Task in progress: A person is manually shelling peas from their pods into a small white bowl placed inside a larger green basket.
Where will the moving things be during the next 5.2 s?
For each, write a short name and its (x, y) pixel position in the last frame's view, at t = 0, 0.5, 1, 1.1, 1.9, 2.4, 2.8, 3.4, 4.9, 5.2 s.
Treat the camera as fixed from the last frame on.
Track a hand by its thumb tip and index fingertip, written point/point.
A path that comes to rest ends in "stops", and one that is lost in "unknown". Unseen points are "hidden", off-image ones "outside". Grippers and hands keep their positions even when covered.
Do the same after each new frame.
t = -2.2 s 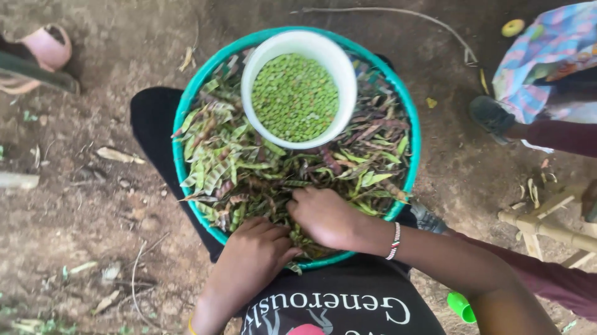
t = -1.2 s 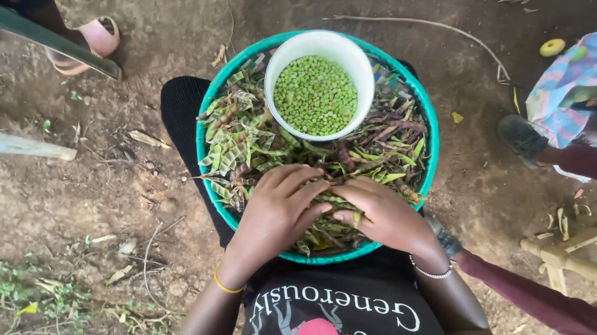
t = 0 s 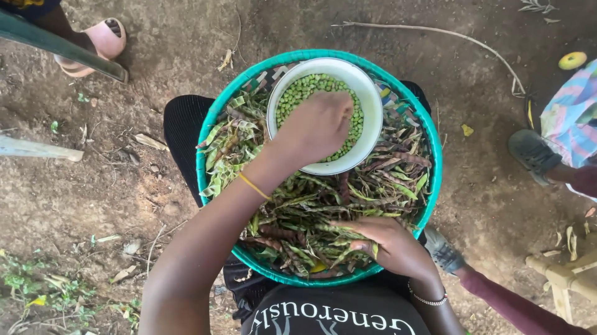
green pea pod: hidden (358, 233) (392, 212) (391, 213) (380, 231) (389, 205) (373, 122) (353, 112) (345, 110) (343, 111)
small bunch of pea pods: hidden hidden hidden hidden (301, 217) (336, 205) (321, 157) (308, 123) (313, 133) (308, 130)
left hand: (335, 113)/(335, 126) (347, 127)/(350, 134) (300, 225)/(270, 218) (295, 231)/(274, 207) (314, 192)/(344, 191) (367, 200)/(372, 182) (343, 145)/(343, 142) (331, 123)/(332, 141) (324, 123)/(328, 130) (321, 117)/(321, 126)
right hand: (348, 245)/(333, 221) (349, 240)/(339, 231) (392, 226)/(365, 219) (389, 226)/(361, 217) (395, 215)/(345, 201) (434, 184)/(374, 180) (357, 118)/(344, 117) (341, 118)/(339, 115) (340, 119)/(332, 113) (340, 116)/(331, 112)

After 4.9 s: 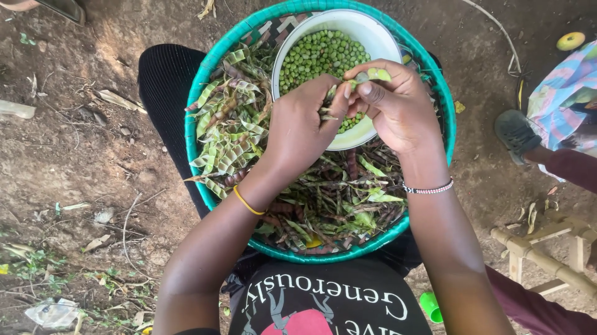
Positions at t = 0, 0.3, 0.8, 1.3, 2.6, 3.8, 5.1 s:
green pea pod: (368, 76) (366, 77) (362, 75) (365, 73) (375, 85) (365, 86) (362, 80)
small bunch of pea pods: (328, 102) (323, 98) (315, 84) (309, 80) (309, 79) (305, 81) (327, 98)
left hand: (346, 91)/(344, 99) (343, 84)/(336, 94) (354, 84)/(338, 88) (344, 76)/(341, 71) (349, 81)/(342, 75) (334, 82)/(327, 84) (357, 100)/(349, 72)
right hand: (361, 87)/(348, 79) (362, 84)/(348, 77) (364, 87)/(346, 71) (351, 90)/(343, 68) (343, 86)/(350, 84) (346, 90)/(345, 95) (373, 77)/(363, 73)

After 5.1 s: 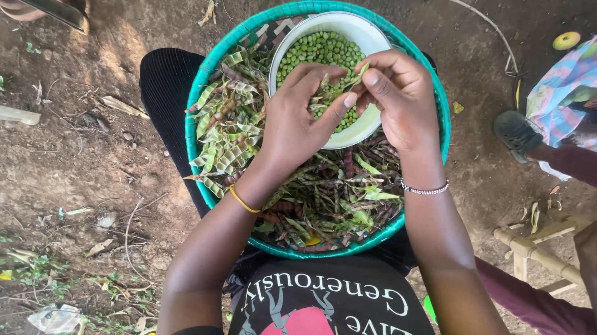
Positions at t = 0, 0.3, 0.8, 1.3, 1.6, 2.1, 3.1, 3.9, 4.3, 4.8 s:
green pea pod: (356, 77) (353, 78) (352, 84) (351, 92) (353, 100) (337, 95) (369, 120) hidden hidden hidden
small bunch of pea pods: (323, 95) (320, 98) (322, 98) (318, 98) (315, 100) (316, 109) (263, 77) (316, 119) (309, 132) (293, 98)
green pea pod: hidden hidden hidden hidden hidden hidden hidden (328, 101) (384, 46) (342, 87)
left hand: (351, 96)/(343, 70) (349, 93)/(343, 74) (356, 97)/(345, 93) (347, 97)/(351, 103) (352, 103)/(355, 106) (328, 94)/(336, 88) (289, 59)/(304, 59) (323, 81)/(365, 65) (343, 120)/(367, 112) (338, 95)/(345, 64)
right hand: (367, 74)/(357, 71) (357, 80)/(347, 74) (352, 88)/(352, 82) (353, 94)/(347, 89) (360, 95)/(351, 94) (343, 93)/(341, 84) (376, 101)/(376, 95) (330, 111)/(330, 100) (381, 69)/(383, 63) (356, 90)/(344, 99)

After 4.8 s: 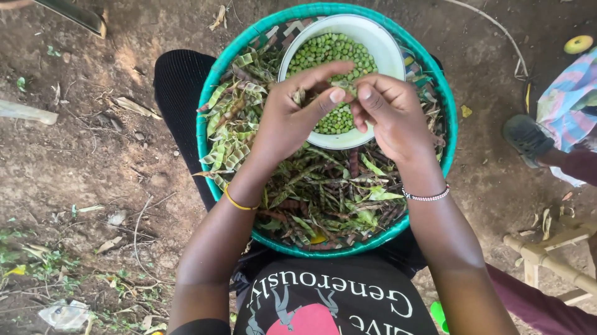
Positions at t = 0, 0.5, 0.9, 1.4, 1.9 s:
small bunch of pea pods: (299, 97) (296, 97) (303, 101) (305, 97) (317, 101)
green pea pod: (347, 87) (342, 86) (360, 87) (364, 88) (358, 97)
left hand: (342, 94)/(350, 65) (341, 85)/(344, 77) (343, 90)/(348, 82) (345, 89)/(348, 89) (342, 92)/(346, 98)
right hand: (360, 90)/(349, 99) (347, 91)/(343, 91) (367, 85)/(367, 77) (351, 96)/(351, 88) (353, 105)/(361, 92)

